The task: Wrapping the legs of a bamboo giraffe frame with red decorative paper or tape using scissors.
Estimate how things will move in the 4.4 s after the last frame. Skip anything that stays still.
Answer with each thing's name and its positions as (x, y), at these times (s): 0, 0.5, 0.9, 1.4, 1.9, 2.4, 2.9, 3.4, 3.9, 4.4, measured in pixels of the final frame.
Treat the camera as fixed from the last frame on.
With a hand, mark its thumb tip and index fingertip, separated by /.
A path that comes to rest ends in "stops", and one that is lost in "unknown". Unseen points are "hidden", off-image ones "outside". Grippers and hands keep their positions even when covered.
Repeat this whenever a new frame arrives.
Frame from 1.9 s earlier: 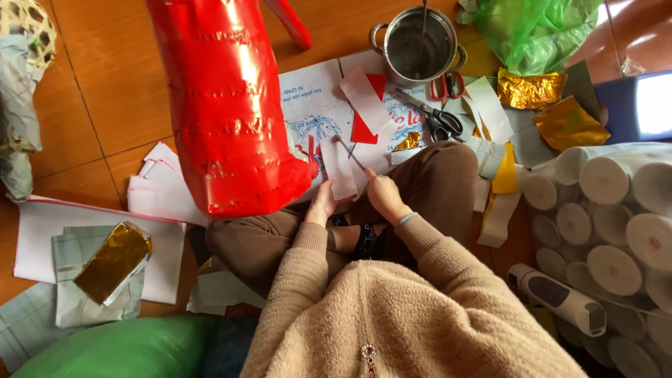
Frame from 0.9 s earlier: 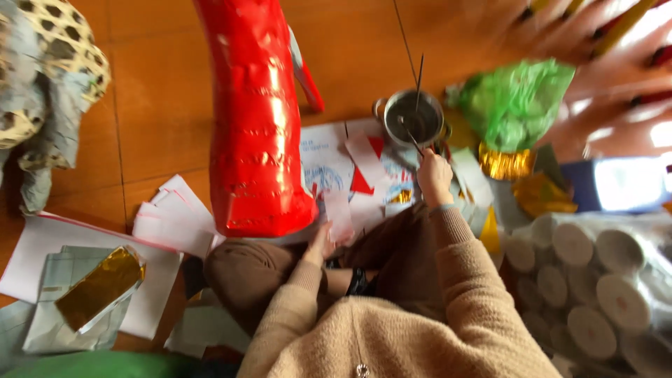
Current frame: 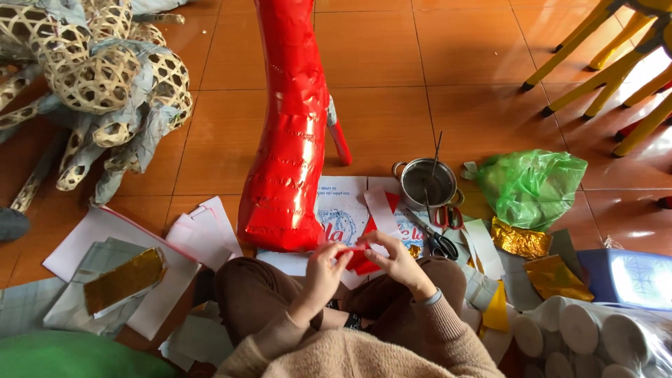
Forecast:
red-papered bamboo animal frame: (292, 131) (292, 131) (292, 131) (309, 116) (305, 121) (304, 126) (302, 118) (302, 119) (299, 117) (307, 120)
red paper strip with white back: (357, 255) (317, 114) outside (295, 1) (295, 7) (295, 9) (293, 4) (292, 2) outside hidden
left hand: (353, 253)/(351, 253) (259, 118)/(271, 121) (239, 1)/(254, 6) outside/(268, 2) outside/(274, 7) outside (256, 12)/(264, 5) (259, 10)/(282, 7) (238, 7)/(263, 2) (363, 250)/(370, 244)
right hand: (364, 252)/(359, 245) (355, 106)/(351, 109) (335, 3)/(329, 10) (330, 1)/(324, 12) (327, 5)/(326, 16) (325, 16)/(326, 18) (331, 34)/(330, 16) (309, 38)/(321, 16) (326, 47)/(325, 43) (365, 251)/(360, 245)

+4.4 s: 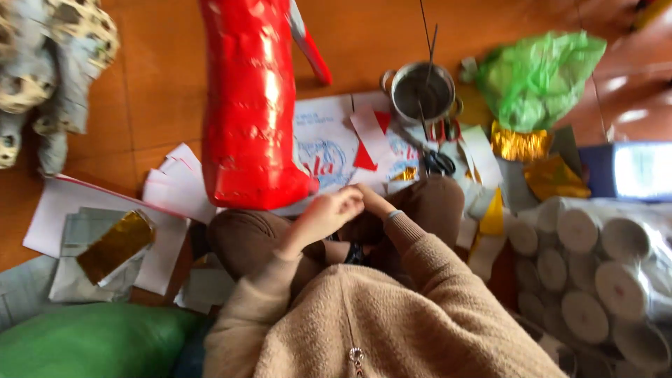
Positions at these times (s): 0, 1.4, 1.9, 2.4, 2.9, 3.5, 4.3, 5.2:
thin glue brush: (423, 121) (423, 121) (423, 121) (423, 121) (423, 121) (417, 120) (402, 138) (359, 174)
red paper strip with white back: (356, 215) (356, 215) (356, 215) (369, 199) (357, 193) (355, 198) (335, 192) (339, 185)
red and white paper offcuts: (371, 136) (364, 143) (367, 151) (406, 165) (426, 160) (438, 164) stops
left hand: (350, 209)/(357, 200) (350, 219)/(335, 203) (353, 230)/(339, 212) (351, 228)/(337, 212) (341, 217)/(335, 213) (339, 217)/(341, 215) (336, 208)/(330, 200) (344, 212)/(341, 202)
right hand: (355, 193)/(348, 187) (368, 145)/(379, 147) (368, 155)/(367, 148) (414, 168)/(415, 171) (433, 156)/(444, 152) (415, 124)/(408, 130) (404, 154)/(403, 153) (381, 194)/(378, 186)

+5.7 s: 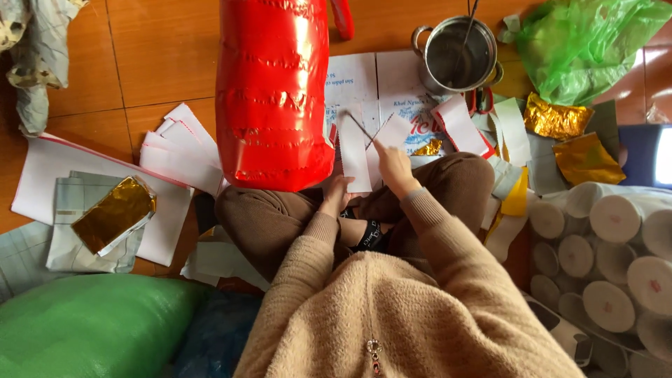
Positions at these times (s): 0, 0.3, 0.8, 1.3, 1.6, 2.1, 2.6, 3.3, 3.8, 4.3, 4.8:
thin glue brush: (362, 129) (381, 182) (385, 151) (371, 124) (368, 127) (379, 119) (434, 101) (465, 127) (465, 127) hidden hidden
red paper strip with white back: (354, 149) (356, 133) (357, 141) (354, 146) (357, 149) (357, 151) (351, 151) (324, 178) (284, 214) (333, 186) outside
left hand: (356, 173)/(351, 169) (354, 161)/(352, 162) (356, 162)/(351, 162) (356, 168)/(354, 168) (357, 176)/(347, 172) (353, 192)/(359, 181) (362, 174)/(362, 172) (295, 210)/(293, 199) (236, 250)/(237, 242) (310, 204)/(309, 199) outside
right hand: (384, 155)/(374, 141) (411, 202)/(399, 195) (407, 182)/(400, 165) (387, 157)/(379, 136) (384, 157)/(375, 136) (395, 148)/(387, 129) (437, 110)/(426, 108) (361, 187)/(349, 155) (316, 193)/(310, 167) (399, 145)/(378, 106) outside

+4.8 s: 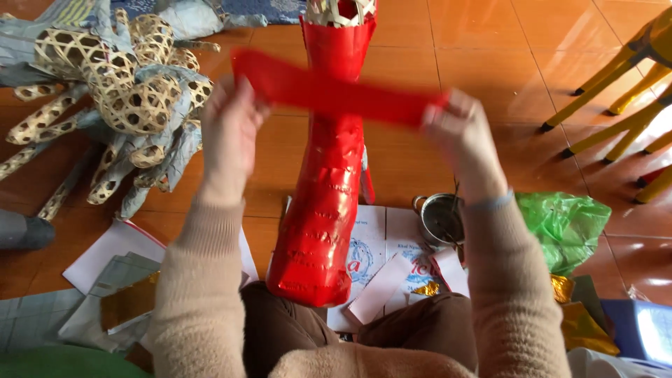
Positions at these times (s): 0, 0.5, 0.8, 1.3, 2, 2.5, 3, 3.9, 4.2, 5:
red-papered bamboo animal frame: (334, 158) (334, 158) (334, 158) (343, 142) (345, 145) (345, 140) (345, 146) (337, 166) (337, 160) (338, 136)
red paper strip with white back: (338, 92) (344, 27) (349, 32) (350, 34) (348, 40) (347, 38) (349, 37) (344, 50) (344, 50) hidden
left hand: (252, 78)/(255, 79) (268, 17)/(279, 23) (289, 22)/(304, 26) (315, 19)/(327, 30) (337, 32)/(318, 2) (318, 30)/(309, 0) (331, 41)/(327, 16) (310, 339)/(321, 325) (356, 301)/(358, 304) (324, 226)/(315, 205)
right hand: (418, 115)/(431, 124) (414, 40)/(407, 49) (402, 43)/(399, 45) (383, 39)/(381, 20) (381, 40)/(394, 19) (381, 53)/(393, 20) (373, 54)/(387, 24) (361, 182)/(354, 167) (360, 169)/(357, 157) (302, 211)/(319, 192)

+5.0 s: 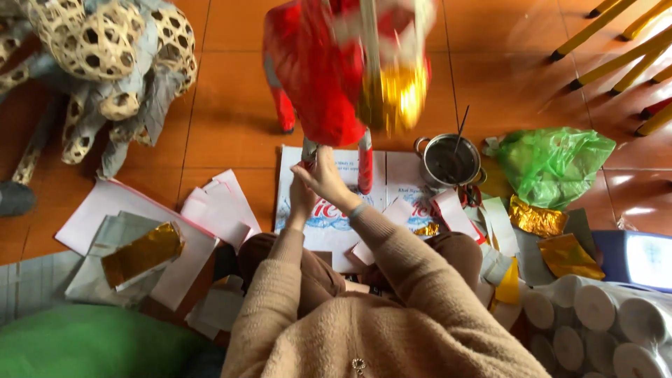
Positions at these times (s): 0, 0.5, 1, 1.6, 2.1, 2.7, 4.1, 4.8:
red-papered bamboo animal frame: (331, 73) (323, 100) (374, 78) (354, 74) (318, 103) stops
thin glue brush: (436, 181) (436, 181) (436, 181) (436, 181) (436, 181) (449, 192) (347, 205) (356, 258)
red paper strip with white back: (391, 218) (391, 218) (391, 218) (391, 218) (391, 218) (396, 240) (334, 219) (333, 199)
left hand: (319, 180)/(307, 157) (309, 186)/(305, 179) (333, 167)/(325, 153) (322, 163)/(310, 150) (349, 237)/(345, 232) (362, 263)/(357, 257) (342, 240)/(338, 240) (341, 231)/(339, 236)
right hand: (294, 166)/(312, 143) (350, 182)/(361, 148) (374, 171)/(382, 145) (376, 183)/(391, 153) (399, 225)/(401, 226) (455, 213)/(448, 203) (367, 227)/(357, 216) (374, 283)/(369, 273)

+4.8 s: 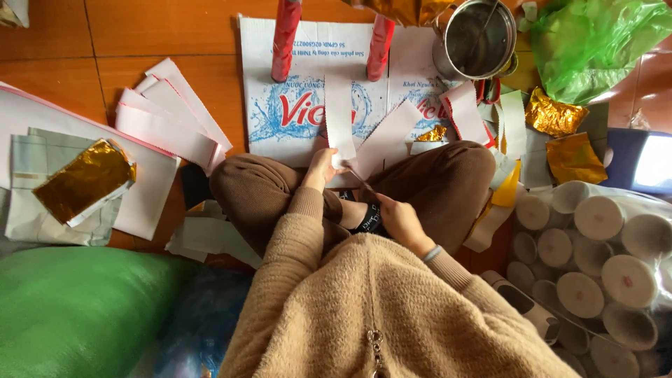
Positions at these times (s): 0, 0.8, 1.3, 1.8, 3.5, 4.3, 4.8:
red-papered bamboo animal frame: (362, 16) (362, 16) (362, 16) (362, 16) (362, 16) (362, 16) outside
thin glue brush: (362, 182) (356, 120) (371, 134) (464, 120) hidden hidden hidden
red paper strip with white back: (338, 118) (345, 140) (345, 150) (360, 178) hidden hidden outside
left hand: (338, 145)/(334, 148) (338, 156)/(333, 158) (338, 163)/(331, 159) (342, 152)/(343, 156) unknown
right hand: (381, 206)/(374, 194) (371, 145)/(365, 134) (389, 163)/(386, 146) (422, 142)/(414, 136) unknown

